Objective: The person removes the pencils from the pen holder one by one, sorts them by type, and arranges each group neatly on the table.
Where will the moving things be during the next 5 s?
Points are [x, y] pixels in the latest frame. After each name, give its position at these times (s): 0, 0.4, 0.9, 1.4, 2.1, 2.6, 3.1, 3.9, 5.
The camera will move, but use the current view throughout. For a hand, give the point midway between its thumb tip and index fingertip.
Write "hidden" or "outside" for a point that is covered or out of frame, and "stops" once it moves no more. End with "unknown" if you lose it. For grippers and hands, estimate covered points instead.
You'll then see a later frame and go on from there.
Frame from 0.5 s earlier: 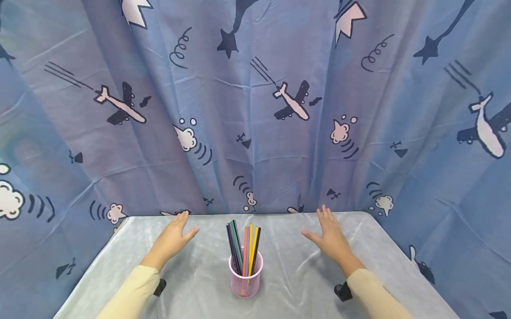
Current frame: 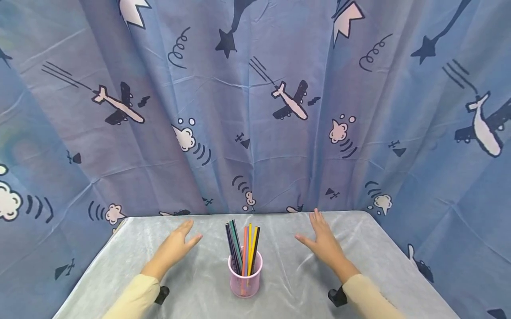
left hand: [206, 226] [208, 230] [214, 236] [218, 241] [227, 246] [232, 250] [236, 254] [240, 258] [240, 257]

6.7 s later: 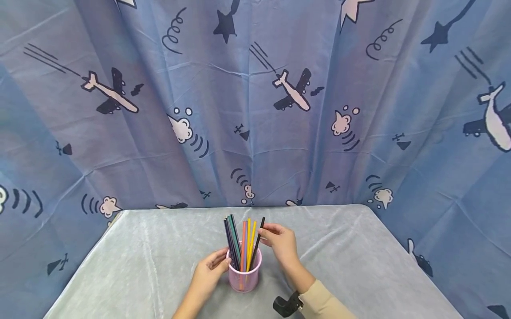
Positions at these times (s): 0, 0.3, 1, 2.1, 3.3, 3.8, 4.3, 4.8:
black pencil: [256, 246] [258, 244] [263, 234] [278, 231] [287, 249] [285, 256] [284, 261] [284, 265]
right hand: [269, 227] [271, 224] [277, 214] [294, 207] [296, 222] [292, 228] [291, 234] [289, 240]

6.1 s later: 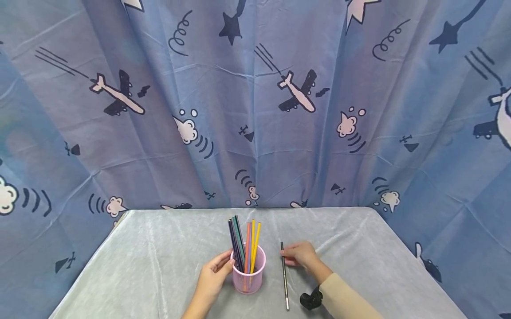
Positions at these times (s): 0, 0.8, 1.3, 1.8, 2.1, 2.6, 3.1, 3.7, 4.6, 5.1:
right hand: [290, 253] [290, 253] [291, 254] [290, 254] [290, 253] [291, 253] [292, 250] [292, 245] [285, 237] [279, 235]

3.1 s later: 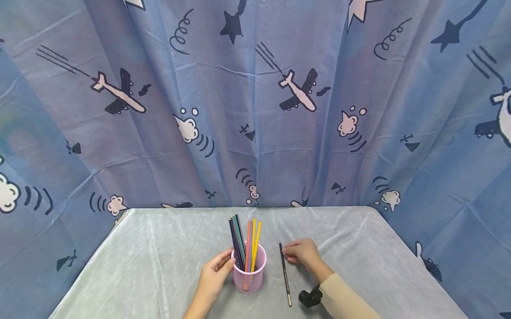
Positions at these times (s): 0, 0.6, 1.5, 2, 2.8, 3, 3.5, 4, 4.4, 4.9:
right hand: [292, 249] [293, 244] [286, 236] [280, 234] [272, 232] [270, 232] [267, 232] [265, 232] [266, 230] [268, 226]

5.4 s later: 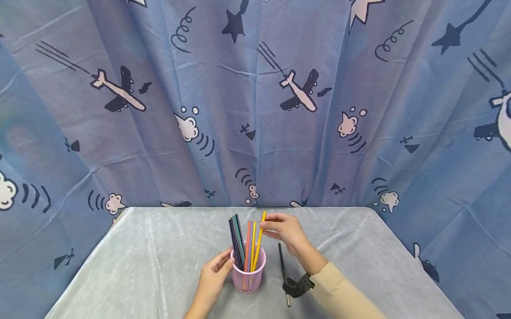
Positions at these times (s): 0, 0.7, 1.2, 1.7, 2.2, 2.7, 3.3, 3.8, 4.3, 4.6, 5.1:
yellow pencil with blue eraser: [259, 244] [262, 239] [264, 237] [265, 234] [276, 228] [284, 235] [293, 243] [296, 246] [297, 252] [298, 255] [298, 263]
right hand: [270, 221] [274, 215] [277, 212] [280, 209] [287, 204] [295, 209] [302, 215] [303, 219] [304, 225] [304, 229] [302, 237]

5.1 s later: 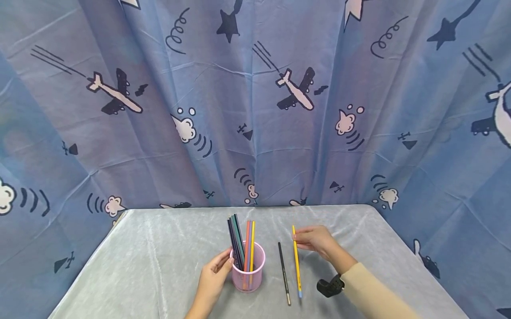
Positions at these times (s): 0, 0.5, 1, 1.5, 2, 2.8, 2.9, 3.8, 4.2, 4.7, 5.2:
yellow pencil with blue eraser: [297, 261] [299, 265] [299, 267] [299, 270] stops
right hand: [301, 235] [302, 239] [302, 243] [302, 245] [301, 247] [301, 248] [300, 249] [301, 251] [302, 243] [292, 238] [286, 234]

